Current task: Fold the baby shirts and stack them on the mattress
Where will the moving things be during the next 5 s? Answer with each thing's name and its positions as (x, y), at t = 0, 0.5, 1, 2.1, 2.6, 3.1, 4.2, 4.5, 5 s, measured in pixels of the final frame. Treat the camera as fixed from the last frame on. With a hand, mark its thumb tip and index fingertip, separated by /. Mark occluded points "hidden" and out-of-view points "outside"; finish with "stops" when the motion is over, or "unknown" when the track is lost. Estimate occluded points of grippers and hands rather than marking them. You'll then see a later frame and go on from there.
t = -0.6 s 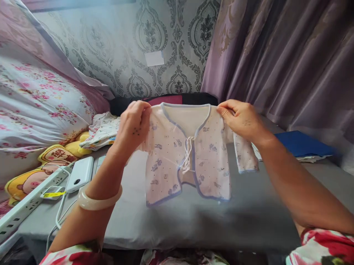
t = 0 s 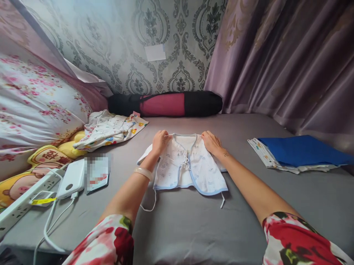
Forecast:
white baby shirt with blue trim: (186, 162) (185, 154) stops
left hand: (171, 136)/(169, 137) (171, 132)/(170, 133) (160, 138)/(157, 135) (147, 145)/(147, 145) (142, 135)/(141, 135) (149, 150)/(145, 147) (154, 170)/(159, 166) (160, 170)/(161, 167) (182, 161)/(180, 158)
right hand: (202, 136)/(201, 138) (200, 132)/(199, 134) (212, 137)/(211, 135) (228, 140)/(226, 140) (233, 136)/(234, 134) (231, 148)/(231, 147) (220, 171)/(215, 165) (219, 173)/(219, 170) (193, 164)/(191, 163)

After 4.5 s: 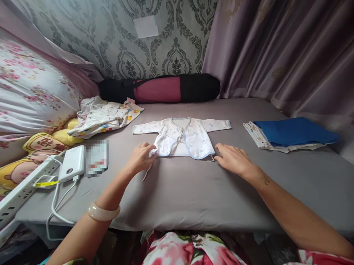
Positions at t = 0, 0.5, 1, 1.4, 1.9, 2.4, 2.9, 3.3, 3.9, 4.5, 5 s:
left hand: (157, 153)/(158, 151) (178, 144)/(177, 142) (183, 145)/(185, 145) (178, 136)/(179, 140) (179, 144)/(179, 139) (180, 147)/(173, 139) (180, 147)/(172, 139) (179, 147)/(174, 138) (182, 144)/(181, 141) (186, 149)/(185, 140) (185, 147)/(184, 140)
right hand: (213, 154)/(213, 151) (189, 147)/(187, 146) (186, 136)/(186, 137) (182, 144)/(178, 146) (194, 147)/(194, 142) (178, 125)/(178, 126) (179, 123)/(178, 124) (187, 126)/(183, 126) (185, 131)/(183, 127) (185, 124)/(187, 119) (185, 133)/(187, 126)

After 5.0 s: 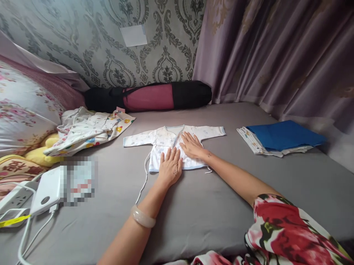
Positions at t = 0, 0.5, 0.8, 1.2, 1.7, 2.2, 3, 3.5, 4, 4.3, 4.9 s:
left hand: (181, 159)/(179, 150) (183, 161)/(180, 152) (166, 141)/(167, 137) (167, 136)/(164, 131) (187, 135)/(189, 132) (197, 138)/(193, 130) (199, 139)/(195, 130) (186, 135)/(183, 129) (167, 142)/(169, 142) (165, 142)/(169, 140) (167, 143)/(168, 139)
right hand: (180, 143)/(182, 135) (190, 168)/(186, 156) (188, 165)/(185, 155) (187, 169)/(182, 157) (213, 130)/(209, 132) (218, 130)/(220, 130) (209, 114)/(208, 115) (199, 121)/(196, 121) (187, 121)/(186, 126) (174, 130)/(175, 130) (176, 132)/(177, 128)

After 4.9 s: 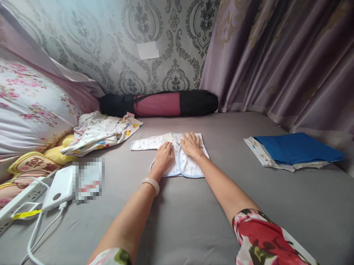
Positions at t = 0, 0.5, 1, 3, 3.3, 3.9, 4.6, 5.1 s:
left hand: (172, 149)/(174, 145) (172, 149)/(174, 146) (173, 149)/(175, 147) (134, 132)/(133, 132) (147, 124)/(145, 126) (175, 129)/(173, 132) (171, 138)/(173, 135) (179, 143)/(176, 137)
right hand: (182, 139)/(183, 135) (187, 139)/(189, 134) (188, 137)/(192, 133) (160, 143)/(163, 137) (163, 137)/(164, 134) (192, 145)/(192, 139) (188, 142)/(188, 135) (182, 144)/(181, 138)

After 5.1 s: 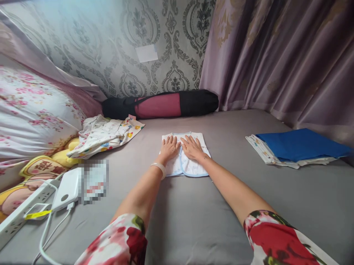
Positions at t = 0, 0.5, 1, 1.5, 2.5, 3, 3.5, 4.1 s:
white baby shirt with blue trim: (184, 154) (184, 154) (184, 154) (184, 154) (183, 148) (183, 144) stops
left hand: (180, 143)/(177, 137) (186, 165)/(186, 154) (170, 163)/(167, 154) (164, 170)/(159, 162) (159, 155)/(161, 152) (161, 156)/(163, 147) (165, 152)/(166, 142) (168, 145)/(168, 137)
right hand: (183, 144)/(181, 138) (189, 163)/(187, 152) (205, 158)/(202, 153) (210, 166)/(211, 161) (206, 150)/(205, 146) (206, 157)/(202, 145) (200, 155)/(198, 141) (196, 147)/(198, 137)

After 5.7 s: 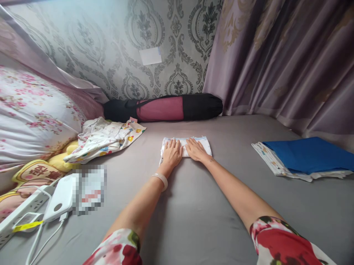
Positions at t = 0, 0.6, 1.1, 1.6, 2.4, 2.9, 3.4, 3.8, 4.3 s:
left hand: (182, 148)/(179, 141) (174, 149)/(171, 143) (170, 148)/(169, 142) (169, 148)/(170, 144) (150, 142)/(156, 139) (157, 141)/(162, 139) (172, 148)/(173, 143) (176, 151)/(174, 144) (178, 153)/(174, 144)
right hand: (186, 146)/(187, 141) (195, 144)/(198, 138) (192, 143)/(195, 137) (180, 147)/(180, 141) (168, 145)/(171, 138) (161, 145)/(164, 139) (181, 145)/(180, 139) (180, 147)/(179, 141) (189, 146)/(192, 139)

